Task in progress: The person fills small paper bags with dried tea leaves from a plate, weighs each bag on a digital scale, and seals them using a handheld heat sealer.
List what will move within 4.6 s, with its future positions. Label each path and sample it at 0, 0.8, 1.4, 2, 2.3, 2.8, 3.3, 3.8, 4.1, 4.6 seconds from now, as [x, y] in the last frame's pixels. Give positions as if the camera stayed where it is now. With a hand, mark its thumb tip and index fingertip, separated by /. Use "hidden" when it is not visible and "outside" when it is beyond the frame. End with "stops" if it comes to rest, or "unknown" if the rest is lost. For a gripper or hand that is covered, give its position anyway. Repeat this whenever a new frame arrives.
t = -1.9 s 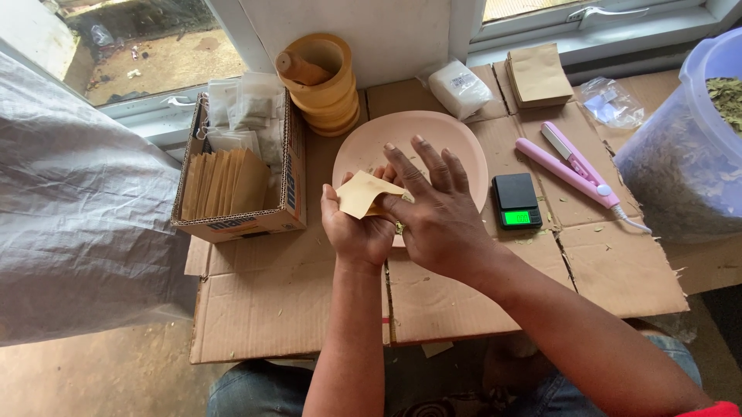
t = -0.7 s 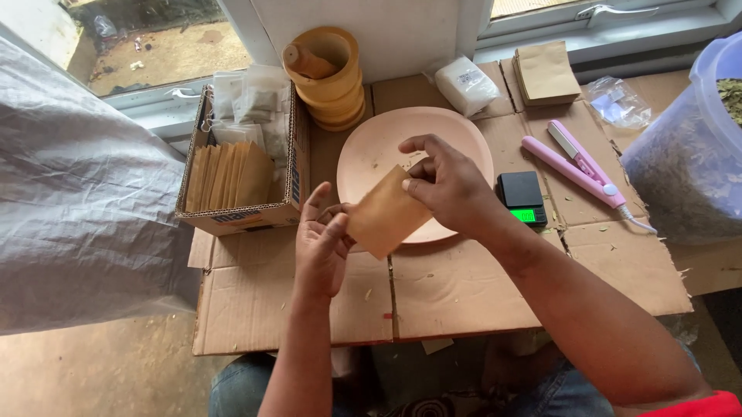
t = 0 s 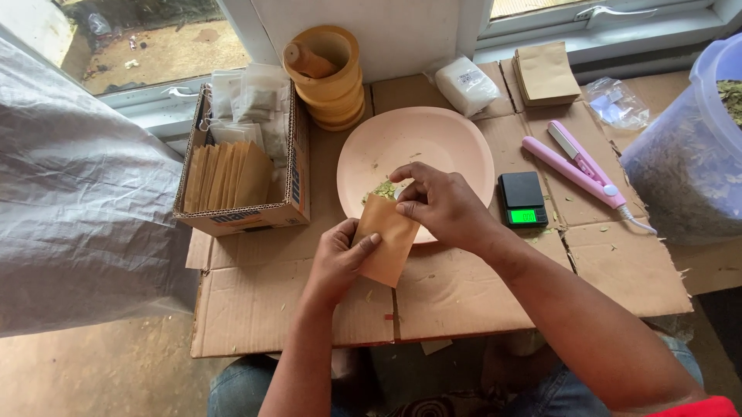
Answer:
pink handheld heat sealer: [580, 168] [574, 163] [495, 193] [435, 220] [425, 221] [425, 220] [424, 220] [427, 215] stops
left hand: [380, 236]/[378, 236] [368, 233]/[357, 254] [373, 232]/[376, 240] [377, 235]/[380, 240] [378, 235]/[381, 240] [377, 236]/[380, 242] [378, 236]/[381, 240] stops
right hand: [403, 207]/[391, 180] [570, 180]/[595, 142] [507, 209]/[497, 179] [441, 232]/[432, 210] [430, 232]/[421, 211] [429, 229]/[420, 212] [428, 228]/[419, 213] [433, 220]/[426, 208] stops

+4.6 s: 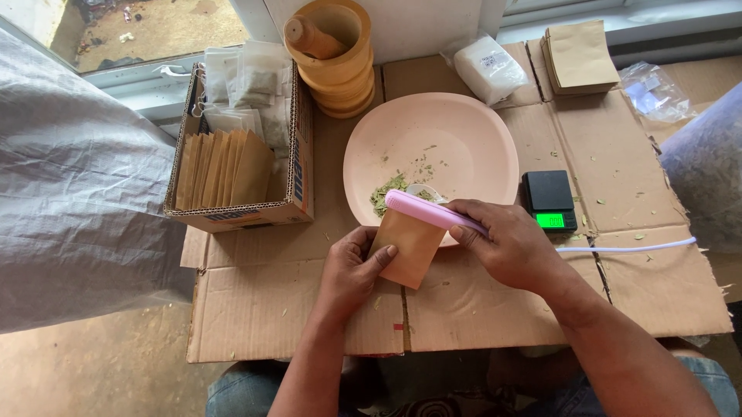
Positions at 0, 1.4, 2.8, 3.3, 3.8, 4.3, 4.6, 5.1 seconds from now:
pink handheld heat sealer: [452, 220] [452, 221] [451, 221] [451, 221] [452, 221] [452, 221] [451, 221] [562, 143]
right hand: [454, 225]/[446, 210] [453, 226]/[444, 211] [454, 226]/[446, 212] [455, 227]/[446, 211] [455, 227]/[445, 212] [455, 227]/[445, 212] [455, 226]/[446, 211] [567, 159]/[578, 136]

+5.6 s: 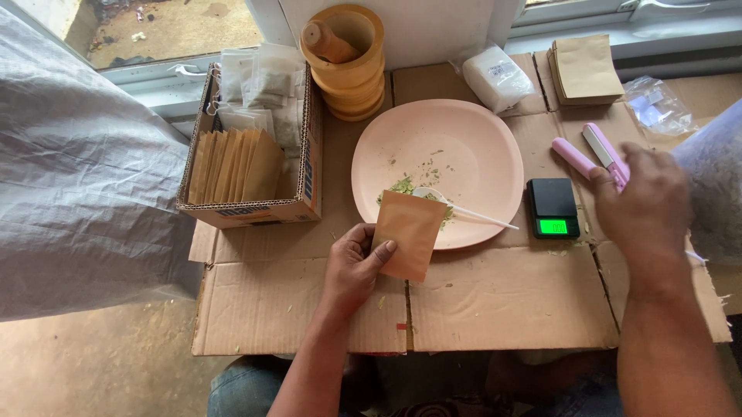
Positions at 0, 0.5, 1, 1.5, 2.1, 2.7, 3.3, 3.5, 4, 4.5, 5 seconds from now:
brown paper pouch: [408, 236] [401, 215] [419, 208] [413, 179] [249, 136] [251, 159] [263, 162] [267, 154] hidden hidden hidden
left hand: [393, 242]/[392, 235] [396, 227]/[390, 217] [399, 178]/[403, 156] [386, 163]/[396, 150] [213, 147]/[208, 135] [242, 178]/[233, 172] [251, 176]/[242, 170] [260, 161]/[251, 146] [263, 158]/[264, 155] [264, 159]/[269, 152] [269, 172]/[270, 132]
right hand: [598, 168]/[626, 145] [420, 232]/[417, 220] [450, 201]/[438, 185] [448, 167]/[442, 146] [424, 183]/[425, 148] [412, 199]/[411, 171] [412, 199]/[409, 177] [411, 199]/[410, 178] [416, 202]/[412, 184] stops

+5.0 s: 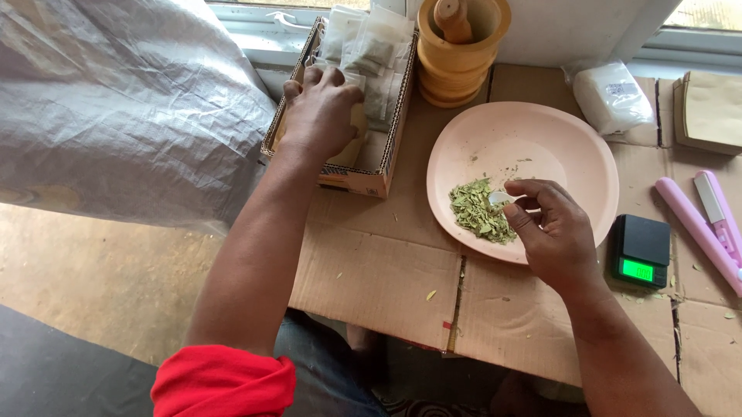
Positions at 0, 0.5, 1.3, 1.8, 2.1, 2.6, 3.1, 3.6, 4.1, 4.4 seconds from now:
white filter tea bag: hidden hidden hidden hidden hidden [379, 20] outside [488, 199] [513, 204] [510, 207]
left hand: [352, 138]/[364, 99] [358, 132]/[358, 89] [355, 21]/[350, 3] [375, 14]/[383, 3] [368, 15]/[379, 17] outside outside [477, 174]/[484, 161] [506, 224]/[499, 181] [500, 226]/[495, 187]
right hand: [508, 207]/[506, 188] [510, 208]/[508, 189] [512, 208]/[510, 189] [507, 211]/[507, 192] [507, 215]/[505, 196] [507, 212]/[506, 193] [513, 210]/[512, 192] [517, 207]/[532, 181] [539, 201]/[548, 183] [528, 206]/[541, 181]

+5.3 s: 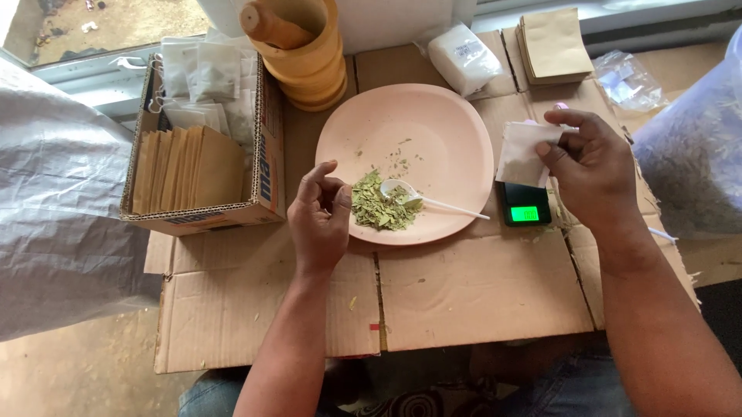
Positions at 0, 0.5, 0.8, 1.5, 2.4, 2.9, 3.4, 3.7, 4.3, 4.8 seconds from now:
white filter tea bag: [526, 154] [526, 156] [525, 158] [524, 163] [524, 163] [521, 164] [523, 154] [438, 183] [380, 185] [374, 189]
left hand: [345, 189]/[336, 166] [347, 190]/[338, 170] [349, 192]/[340, 170] [349, 192]/[341, 170] [351, 193]/[344, 172] [351, 193]/[344, 172] [352, 194]/[344, 171] [405, 209]/[389, 168] [377, 192]/[365, 168] [384, 189]/[371, 181]
right hand: [539, 146]/[547, 119] [541, 149]/[546, 122] [542, 150]/[549, 121] [558, 141]/[562, 117] [532, 132]/[539, 127] [526, 136]/[522, 134] [540, 124]/[540, 124] [457, 158]/[454, 151] [406, 178]/[408, 156] [396, 185]/[401, 170]

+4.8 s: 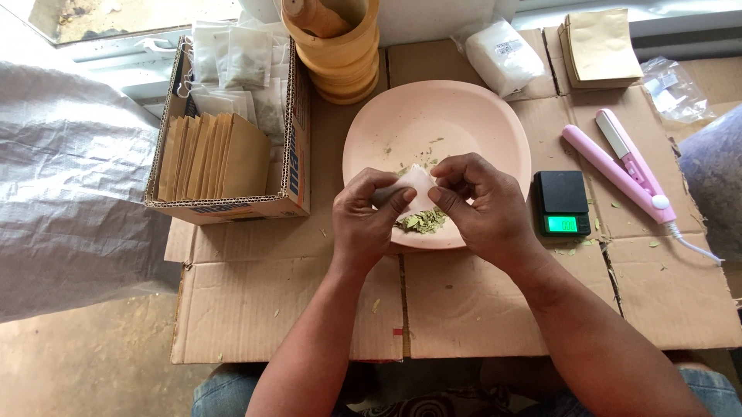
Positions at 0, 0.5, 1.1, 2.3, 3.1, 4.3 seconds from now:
white filter tea bag: [409, 190] [414, 193] [417, 187] [408, 191] [388, 189] [402, 189]
left hand: [418, 191]/[405, 181] [417, 188]/[413, 189] [427, 211]/[407, 160] [415, 202]/[403, 182] [395, 196]/[384, 182] [396, 199]/[404, 183]
right hand: [432, 188]/[438, 172] [429, 189]/[437, 177] [436, 181]/[440, 185] [426, 197]/[419, 193] [476, 170]/[478, 165] [476, 173]/[472, 168]

